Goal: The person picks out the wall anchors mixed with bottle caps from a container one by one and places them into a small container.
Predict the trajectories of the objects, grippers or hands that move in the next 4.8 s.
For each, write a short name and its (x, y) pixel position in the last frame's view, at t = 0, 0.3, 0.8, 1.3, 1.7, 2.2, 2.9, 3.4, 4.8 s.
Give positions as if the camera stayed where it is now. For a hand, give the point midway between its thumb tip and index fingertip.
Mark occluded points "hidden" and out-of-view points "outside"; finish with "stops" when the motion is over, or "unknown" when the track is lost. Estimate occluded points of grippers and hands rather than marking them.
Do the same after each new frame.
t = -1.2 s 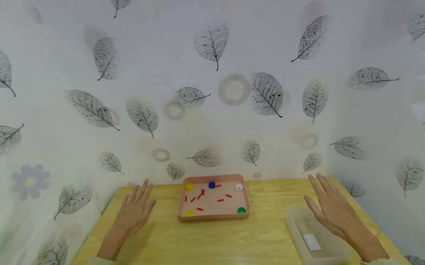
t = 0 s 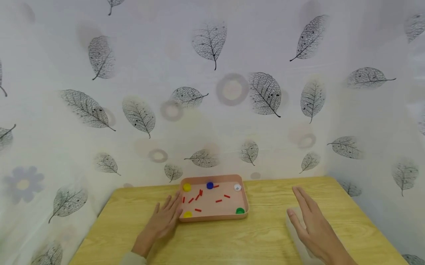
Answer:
pink plastic tray: (212, 199) (214, 201) (216, 207) (218, 214) (221, 220) (224, 227) stops
red wall anchor: (227, 197) (229, 199) (231, 206) (234, 212) (236, 217) (240, 224) (240, 227) (240, 227) (241, 221)
red wall anchor: (218, 201) (220, 204) (222, 211) (225, 217) (227, 224) (231, 230) stops
red wall anchor: (216, 186) (217, 189) (219, 195) (221, 200) (224, 205) (227, 210) stops
left hand: (181, 202) (181, 206) (182, 213) (185, 220) (186, 227) (189, 235) (188, 226) (189, 220) unknown
right hand: (290, 197) (277, 197) (261, 198) (253, 202) (246, 206) (241, 213) (241, 227) (242, 229) (245, 225)

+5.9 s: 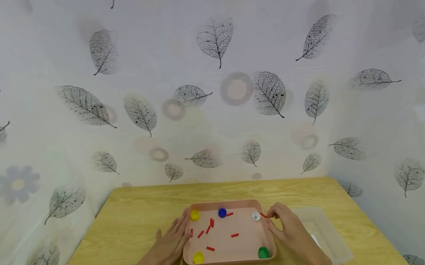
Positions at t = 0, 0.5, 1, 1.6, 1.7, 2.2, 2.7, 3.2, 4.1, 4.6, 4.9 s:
red wall anchor: (264, 215) (282, 210) (297, 208) (304, 211) (305, 211) (308, 212) (297, 221) stops
right hand: (267, 220) (286, 215) (301, 214) (309, 216) (309, 217) (313, 218) (311, 218) (300, 216) (271, 216) (254, 224) (247, 230)

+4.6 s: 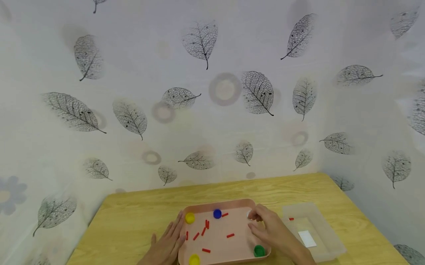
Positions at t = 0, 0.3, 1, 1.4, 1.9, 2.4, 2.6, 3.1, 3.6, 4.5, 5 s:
red wall anchor: (230, 236) (230, 236) (230, 236) (230, 235) (230, 235) (231, 235) (230, 233) (233, 234) (239, 234) (257, 221) (268, 214)
right hand: (248, 224) (241, 230) (233, 234) (232, 234) (233, 237) (233, 237) (233, 236) (236, 237) (243, 237) (259, 225) (272, 218)

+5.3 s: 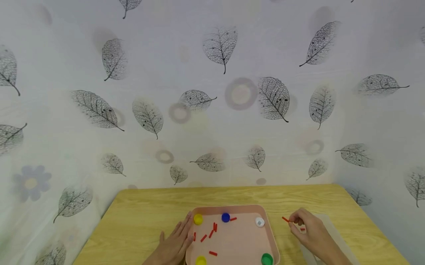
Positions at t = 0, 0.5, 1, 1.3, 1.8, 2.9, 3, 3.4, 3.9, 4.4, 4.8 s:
red wall anchor: (286, 219) (298, 218) (305, 220) (308, 222) (308, 222) (315, 255) stops
right hand: (290, 224) (301, 224) (310, 226) (312, 227) (312, 228) (304, 225) (302, 225) (291, 226) (273, 229) (255, 227) (244, 225)

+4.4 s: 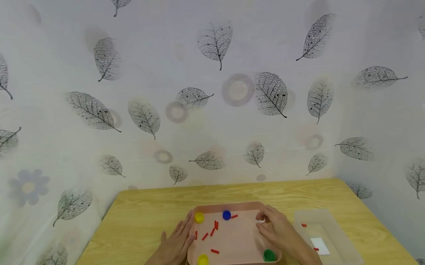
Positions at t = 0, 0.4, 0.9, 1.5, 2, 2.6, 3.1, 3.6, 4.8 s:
red wall anchor: (234, 216) (234, 216) (234, 216) (234, 215) (234, 218) (235, 218) (236, 217) (239, 217) (259, 219)
right hand: (256, 224) (246, 222) (240, 218) (235, 217) (236, 218) (238, 219) (239, 219) (241, 220) (263, 224)

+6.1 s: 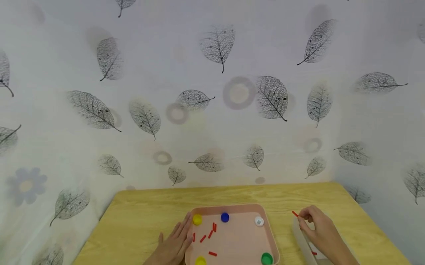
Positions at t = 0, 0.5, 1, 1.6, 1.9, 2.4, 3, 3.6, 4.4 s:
red wall anchor: (296, 214) (303, 215) (304, 221) hidden hidden hidden hidden hidden hidden
right hand: (298, 218) (307, 220) (310, 221) (305, 221) (299, 221) (285, 224) (266, 233) (254, 238) (232, 246)

